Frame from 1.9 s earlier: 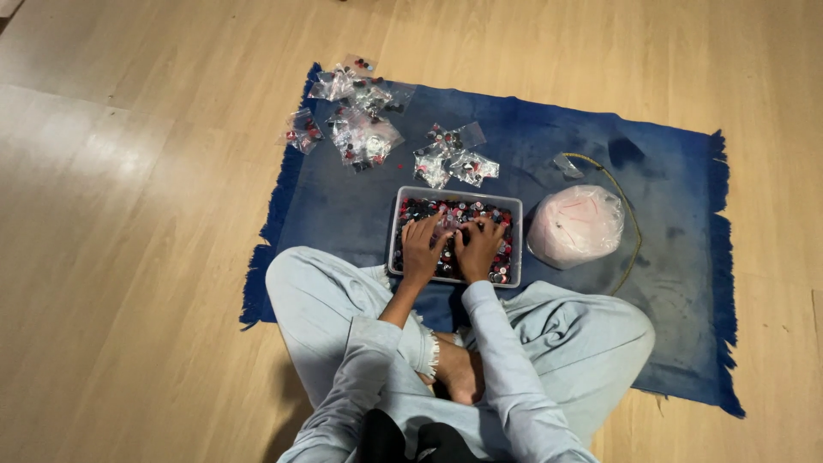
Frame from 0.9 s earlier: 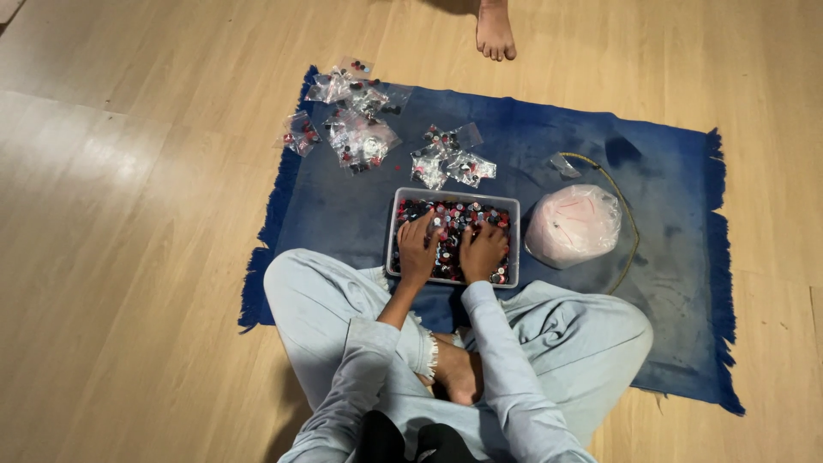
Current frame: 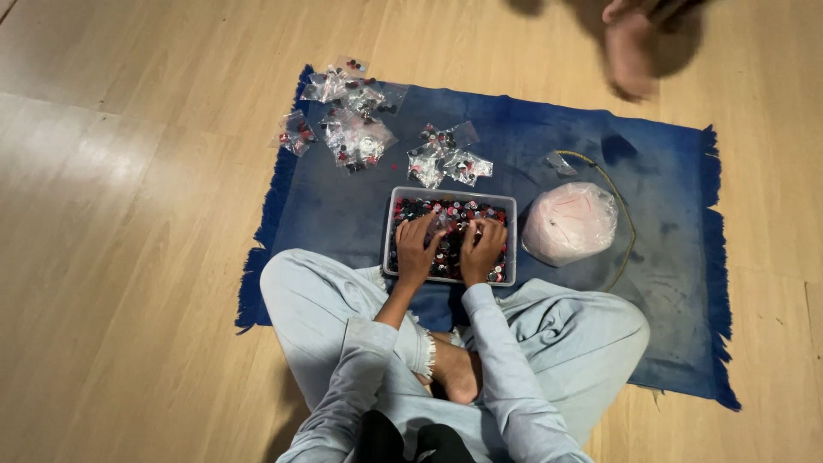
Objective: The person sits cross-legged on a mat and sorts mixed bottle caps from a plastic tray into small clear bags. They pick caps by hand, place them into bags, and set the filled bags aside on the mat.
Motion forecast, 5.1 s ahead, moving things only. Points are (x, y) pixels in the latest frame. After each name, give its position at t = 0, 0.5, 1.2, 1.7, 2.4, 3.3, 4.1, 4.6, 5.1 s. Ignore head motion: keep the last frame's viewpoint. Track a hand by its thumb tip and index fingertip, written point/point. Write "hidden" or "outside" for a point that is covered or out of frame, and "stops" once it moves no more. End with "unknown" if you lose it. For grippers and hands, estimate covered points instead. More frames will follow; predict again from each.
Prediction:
small clear plastic bag: (440, 223) (444, 224) (441, 222) (450, 231) (450, 229) (423, 217) (429, 220) (447, 225) (447, 226)
left hand: (445, 231)/(435, 211) (446, 233)/(438, 213) (447, 231)/(439, 214) (454, 239)/(448, 218) (455, 238)/(447, 217) (429, 222)/(421, 204) (436, 223)/(430, 207) (454, 235)/(446, 216) (454, 236)/(447, 216)
right hand: (473, 221)/(474, 223) (466, 227)/(467, 226) (462, 237)/(474, 236) (474, 231)/(481, 230) (468, 222)/(472, 214) (474, 230)/(480, 226) (467, 259)/(470, 256) (464, 248)/(466, 239) (465, 239)/(465, 238)

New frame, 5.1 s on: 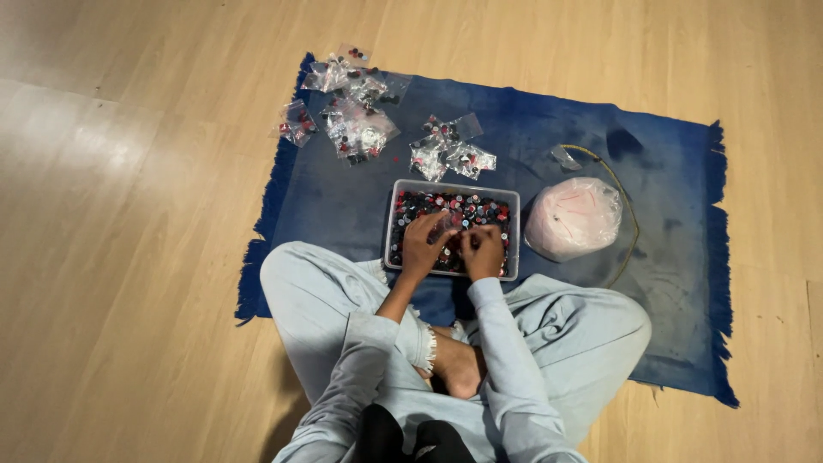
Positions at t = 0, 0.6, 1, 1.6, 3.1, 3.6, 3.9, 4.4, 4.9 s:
small clear plastic bag: (449, 221) (443, 218) (439, 216) (449, 226) (455, 231) (422, 218) (430, 217) (448, 223) (453, 230)
left hand: (456, 232)/(449, 212) (450, 227)/(440, 205) (445, 224)/(435, 203) (455, 239)/(453, 215) (455, 239)/(456, 217) (427, 217)/(422, 200) (436, 219)/(428, 202) (455, 234)/(450, 212) (451, 238)/(456, 217)
right hand: (467, 235)/(466, 233) (456, 233)/(461, 231) (444, 236)/(448, 232) (460, 227)/(463, 222) (459, 228)/(463, 227) (421, 258)/(422, 233) (442, 241)/(445, 235) (469, 226)/(471, 224) (462, 226)/(462, 218)

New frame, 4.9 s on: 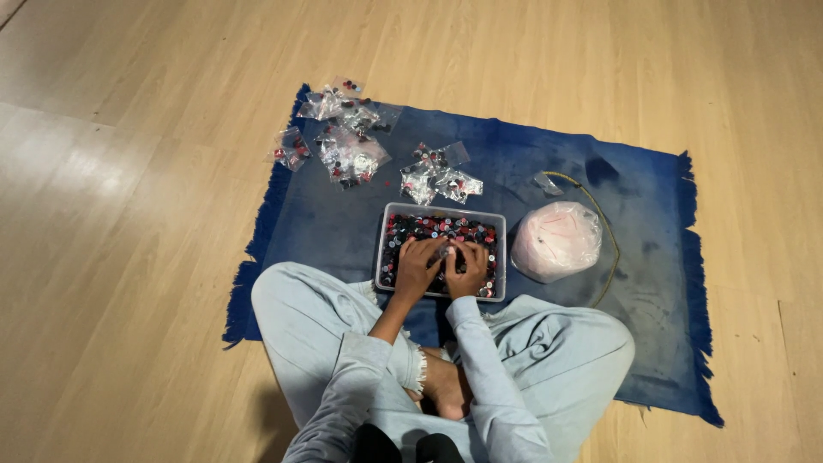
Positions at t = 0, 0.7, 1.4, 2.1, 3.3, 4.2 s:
small clear plastic bag: (444, 251) (424, 236) (433, 243) (428, 241) (443, 247) (408, 240)
left hand: (441, 259)/(446, 239) (432, 242)/(418, 227) (442, 250)/(431, 234) (434, 244)/(427, 231) (447, 255)/(438, 235) (409, 236)/(406, 226)
right hand: (452, 247)/(452, 240) (447, 246)/(448, 245) (463, 245)/(463, 242) (459, 252)/(479, 238) (469, 247)/(457, 241) (412, 282)/(414, 269)

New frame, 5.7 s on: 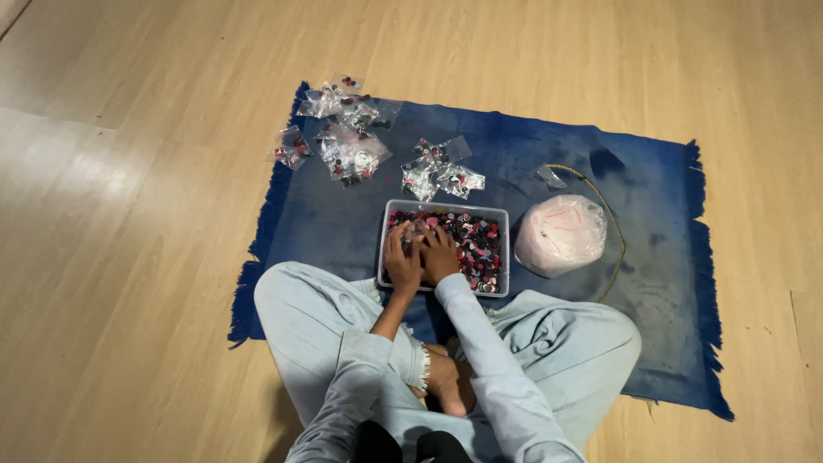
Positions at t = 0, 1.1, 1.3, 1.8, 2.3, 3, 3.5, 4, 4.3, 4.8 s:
small clear plastic bag: (413, 235) (441, 243) (438, 242) (432, 237) (434, 239) (444, 244) (435, 239) (436, 239) (435, 239) (443, 244)
left hand: (419, 234)/(408, 222) (450, 250)/(439, 231) (446, 248)/(439, 232) (440, 242)/(428, 226) (443, 244)/(431, 228) (451, 250)/(439, 233) (445, 245)/(433, 228) (443, 245)/(431, 228) (444, 245)/(432, 229) (451, 250)/(440, 232)
right hand: (421, 271)/(417, 243) (452, 237)/(462, 229) (444, 240)/(447, 231) (453, 243)/(458, 231) (453, 248)/(450, 242) (459, 237)/(464, 235) (469, 274)/(482, 275) (440, 255)/(448, 239) (456, 245)/(454, 242) (458, 238)/(456, 237)

